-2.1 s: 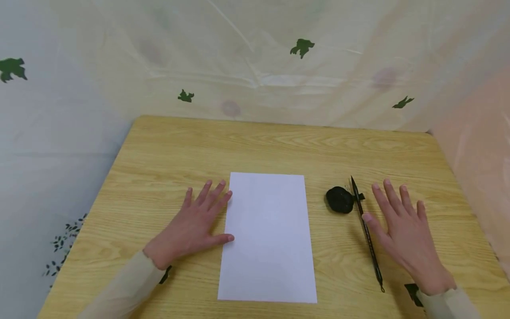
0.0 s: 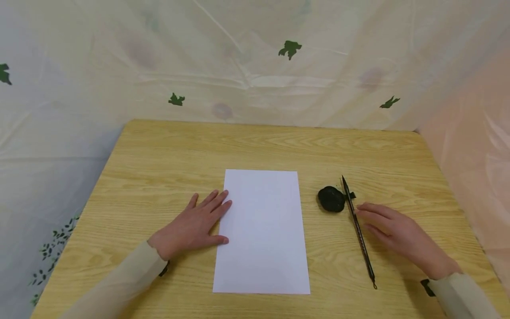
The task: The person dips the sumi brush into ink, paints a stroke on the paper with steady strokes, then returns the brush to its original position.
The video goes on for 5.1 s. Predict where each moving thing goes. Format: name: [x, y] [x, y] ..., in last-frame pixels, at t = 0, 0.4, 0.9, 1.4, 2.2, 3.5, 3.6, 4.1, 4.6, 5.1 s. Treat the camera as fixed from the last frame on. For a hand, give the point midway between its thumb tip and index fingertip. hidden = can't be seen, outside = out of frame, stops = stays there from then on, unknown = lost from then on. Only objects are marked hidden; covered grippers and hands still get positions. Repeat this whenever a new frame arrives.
dark sumi brush: [359, 229] [358, 229] [354, 229] [353, 227] [376, 226] [339, 194] [330, 193] [292, 193] [265, 191] [256, 189]
right hand: [362, 220] [357, 223] [352, 227] [354, 227] [370, 213] [315, 192] [308, 192] [278, 195] [256, 196] [248, 197]

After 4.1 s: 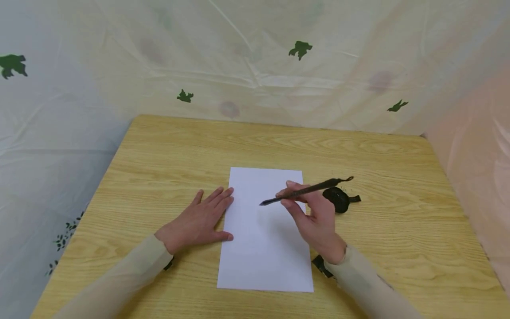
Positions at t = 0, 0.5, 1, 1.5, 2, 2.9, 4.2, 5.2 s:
dark sumi brush: [300, 192] [273, 190] [263, 188] [256, 190] [252, 191] [251, 193] [259, 195] [266, 195]
right hand: [286, 194] [263, 194] [255, 195] [248, 198] [245, 200] [247, 201] [255, 202] [262, 202]

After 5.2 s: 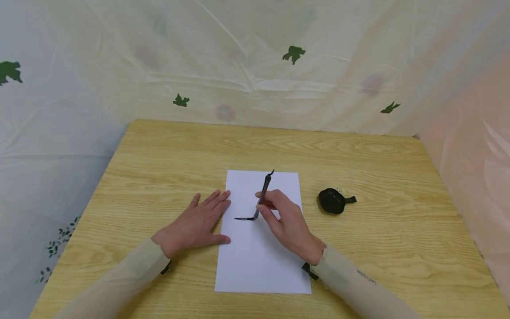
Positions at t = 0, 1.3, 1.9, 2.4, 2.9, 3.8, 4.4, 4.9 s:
dark sumi brush: [262, 197] [271, 197] [275, 197] [280, 197] [284, 198] [289, 198] [293, 198] [298, 199]
right hand: [258, 204] [266, 205] [271, 205] [275, 205] [278, 205] [283, 205] [287, 206] [291, 208]

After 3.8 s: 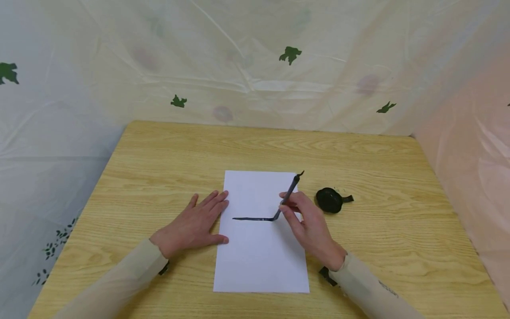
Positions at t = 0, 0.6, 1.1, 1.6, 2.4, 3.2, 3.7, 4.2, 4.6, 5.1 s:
dark sumi brush: [286, 198] [290, 198] [295, 198] [299, 198] [304, 198] [308, 198] [313, 197] [321, 195] [327, 194] [335, 193]
right hand: [280, 204] [284, 206] [289, 207] [293, 207] [298, 208] [303, 207] [306, 205] [313, 200] [317, 198] [324, 196]

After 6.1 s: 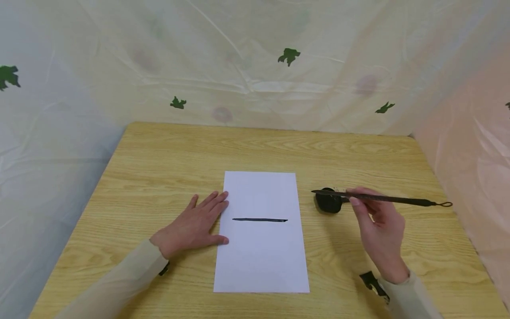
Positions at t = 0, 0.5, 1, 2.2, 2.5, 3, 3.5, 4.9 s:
dark sumi brush: [373, 198] [388, 205] [391, 214] [379, 222] [378, 225] [370, 238] [360, 239] [355, 242]
right hand: [355, 194] [371, 201] [377, 206] [371, 220] [369, 223] [366, 234] [361, 239] [360, 237]

